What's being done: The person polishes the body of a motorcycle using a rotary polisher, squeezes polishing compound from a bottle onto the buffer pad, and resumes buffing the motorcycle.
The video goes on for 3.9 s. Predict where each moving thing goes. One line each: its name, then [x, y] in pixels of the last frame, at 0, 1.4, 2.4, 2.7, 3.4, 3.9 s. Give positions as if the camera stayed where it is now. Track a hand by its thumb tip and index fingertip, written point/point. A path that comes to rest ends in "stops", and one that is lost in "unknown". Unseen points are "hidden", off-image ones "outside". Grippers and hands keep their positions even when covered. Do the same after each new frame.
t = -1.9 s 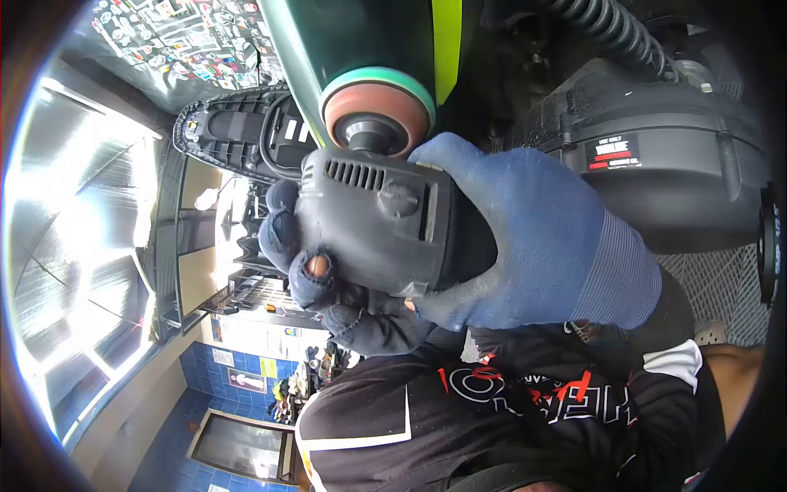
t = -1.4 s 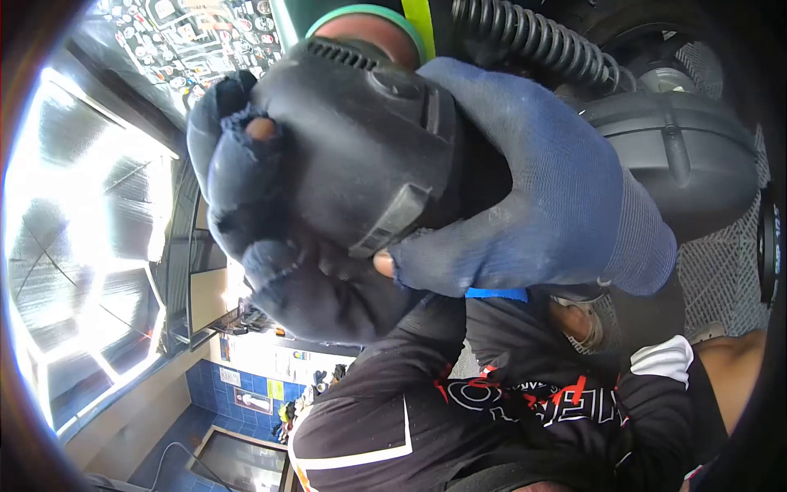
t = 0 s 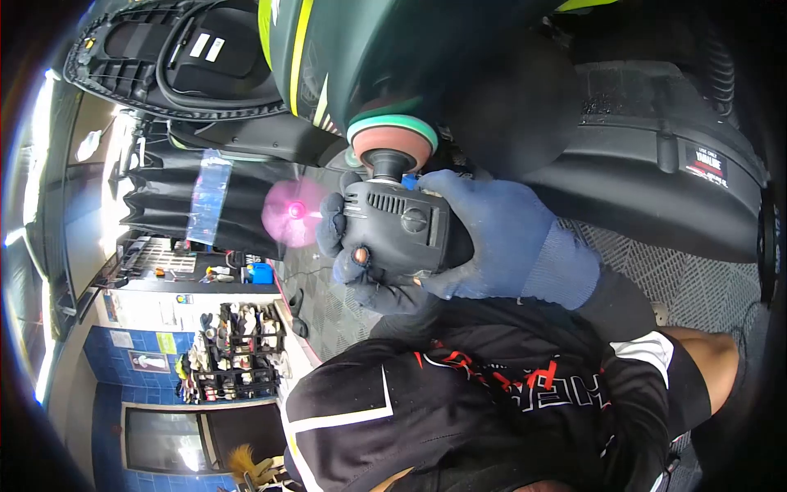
black rotary polisher with green foam pad: [403, 229] [390, 218] [431, 43] [394, 150] [563, 212] [450, 219]
left hand: [366, 270]/[361, 241] [362, 281]/[357, 237] [487, 409]/[527, 315] [367, 310]/[368, 267] [492, 296]/[514, 205] [407, 272]/[411, 207]
right hand: [430, 276]/[429, 178] [419, 263]/[411, 180] [490, 270]/[569, 83] [435, 272]/[448, 137] [503, 346]/[520, 137] [401, 285]/[509, 115]

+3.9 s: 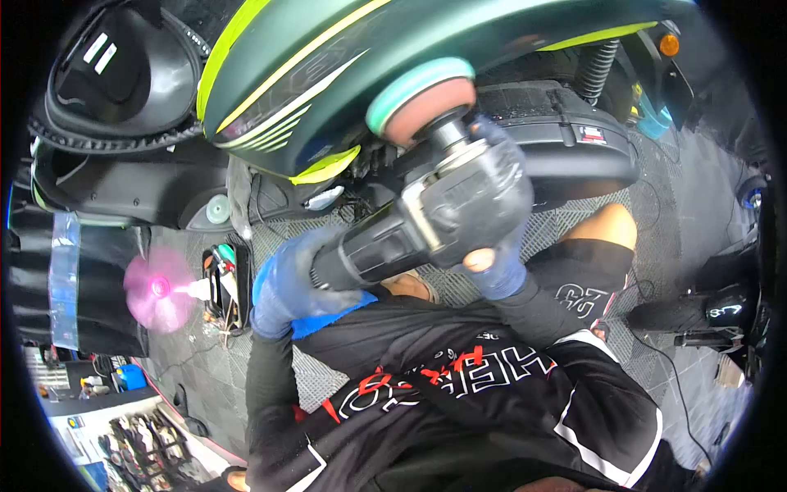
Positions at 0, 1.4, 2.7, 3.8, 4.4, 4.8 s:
black rotary polisher with green foam pad: [424, 215] [639, 130] [688, 108] [664, 115] [698, 103] [711, 99]
left hand: [356, 299]/[344, 229] [548, 243]/[550, 169] [610, 219]/[595, 146] [575, 244]/[572, 167] [642, 203]/[625, 137] [672, 187]/[650, 135]
right hand: [458, 261]/[483, 117] [684, 159]/[723, 104] unknown

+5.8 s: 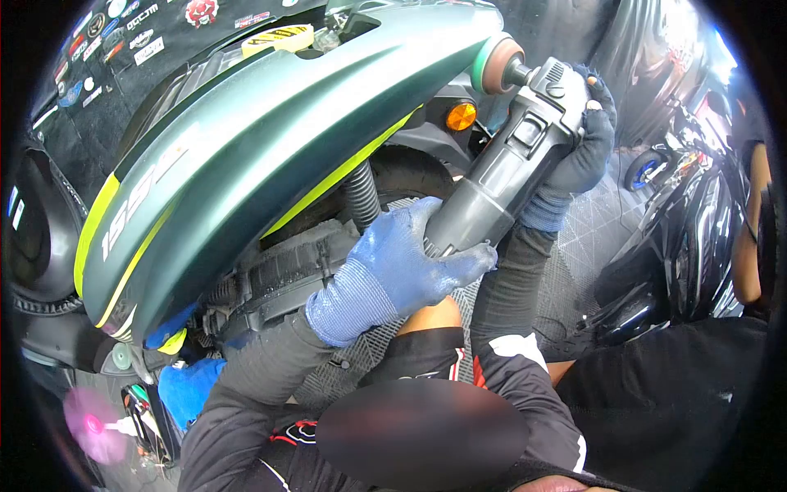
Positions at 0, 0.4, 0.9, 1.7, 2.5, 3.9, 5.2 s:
black rotary polisher with green foam pad: [519, 145] [484, 180] [396, 259] [445, 213] [491, 172] [369, 281] [522, 138]
left hand: [478, 257]/[453, 226] [430, 313]/[413, 257] [349, 379]/[345, 315] [388, 345]/[380, 272] [435, 295]/[421, 241] [331, 388]/[330, 325] [486, 241]/[453, 215]
right hand: [594, 108]/[587, 76] [579, 144]/[573, 97] [488, 241]/[499, 171] [544, 179]/[552, 122] [583, 136]/[579, 95] [459, 268]/[475, 195] [592, 106]/[585, 78]

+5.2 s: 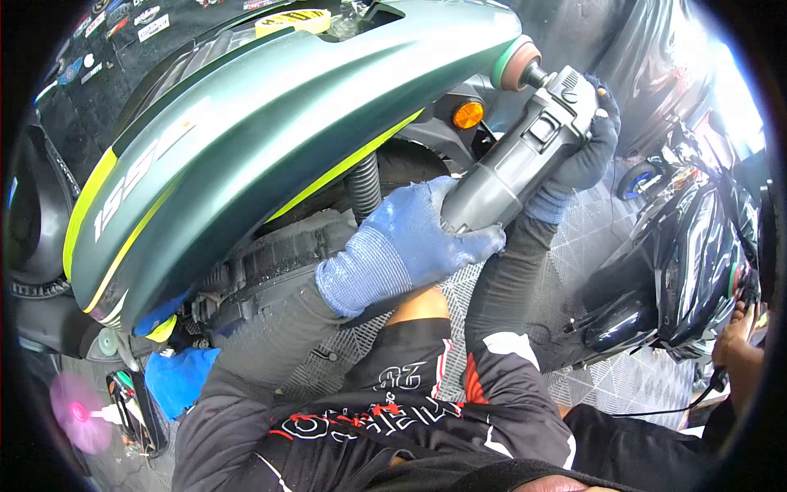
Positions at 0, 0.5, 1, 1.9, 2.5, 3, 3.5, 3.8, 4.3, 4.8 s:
black rotary polisher with green foam pad: [531, 141] [472, 196] [372, 273] [462, 195] [520, 146] [453, 210] [314, 313] [252, 350] [286, 322] [388, 247]
left hand: [490, 239]/[458, 211] [405, 318]/[391, 250] [320, 373]/[308, 306] [403, 303]/[384, 250] [472, 242]/[443, 208] [392, 324]/[371, 250] [273, 393]/[268, 328] [234, 415]/[225, 357] [259, 408]/[252, 338] [331, 365]/[327, 290]
right hand: [600, 116]/[595, 89] [565, 180]/[570, 140] [451, 271]/[465, 223] [534, 177]/[551, 147] [589, 127]/[591, 101] [556, 187]/[566, 139] [375, 331]/[403, 271] [258, 401]/[262, 362] [306, 369]/[322, 318] [472, 256]/[490, 195]

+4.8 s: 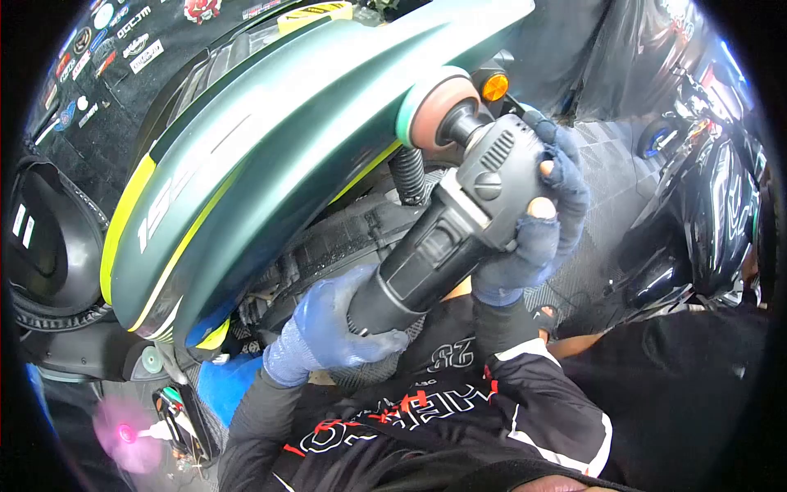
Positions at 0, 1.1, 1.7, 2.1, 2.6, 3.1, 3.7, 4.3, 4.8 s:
black rotary polisher with green foam pad: [453, 215] [511, 175] [302, 355] [312, 351] [434, 243] [539, 143] [451, 229] [448, 232] [523, 151]
left hand: [401, 342]/[388, 268] [458, 297]/[429, 240] [291, 415]/[278, 357] [296, 409]/[279, 354] [388, 343]/[350, 275] [503, 249]/[452, 203] [394, 335]/[353, 270] [389, 339]/[348, 275] [482, 246]/[442, 203]
right hand: [539, 210]/[545, 154] [604, 136]/[595, 96] [324, 389]/[336, 349] [326, 365]/[338, 313] [522, 196]/[515, 144] [611, 94]/[592, 56] [547, 176]/[534, 129] [529, 179]/[518, 145] [583, 111]/[570, 81]

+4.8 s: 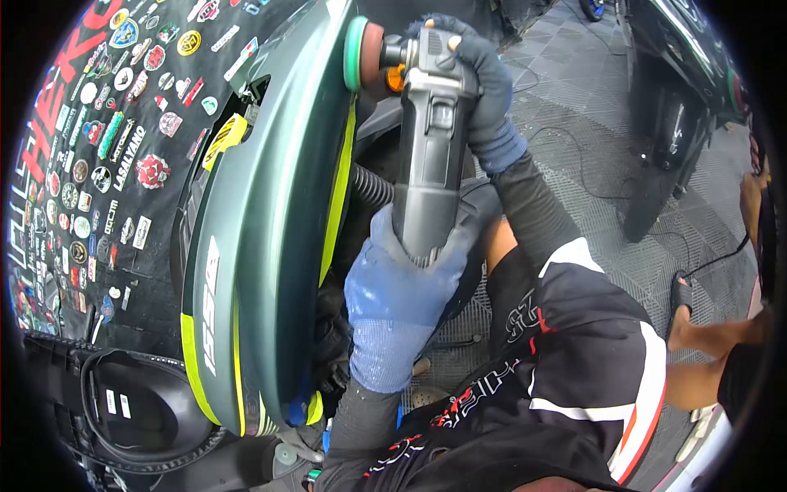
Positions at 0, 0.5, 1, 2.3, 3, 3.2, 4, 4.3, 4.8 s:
black rotary polisher with green foam pad: [434, 123] [428, 168] [405, 270] [412, 234] [424, 190] [410, 237] [423, 169] [401, 252] [395, 294]
left hand: [455, 230]/[403, 215] [444, 279]/[381, 249] [421, 364]/[365, 336] [423, 336]/[365, 307] [443, 290]/[380, 262] [420, 337]/[363, 307] [441, 273]/[389, 250] [411, 345]/[366, 310] [415, 373]/[361, 341]
right hand: [461, 40]/[430, 25] [466, 76]/[441, 54] [437, 191]/[403, 165] [444, 157]/[413, 126] [447, 107]/[418, 83] [442, 163]/[415, 131] [449, 83]/[424, 60] [432, 179]/[403, 145] [423, 229]/[392, 190]

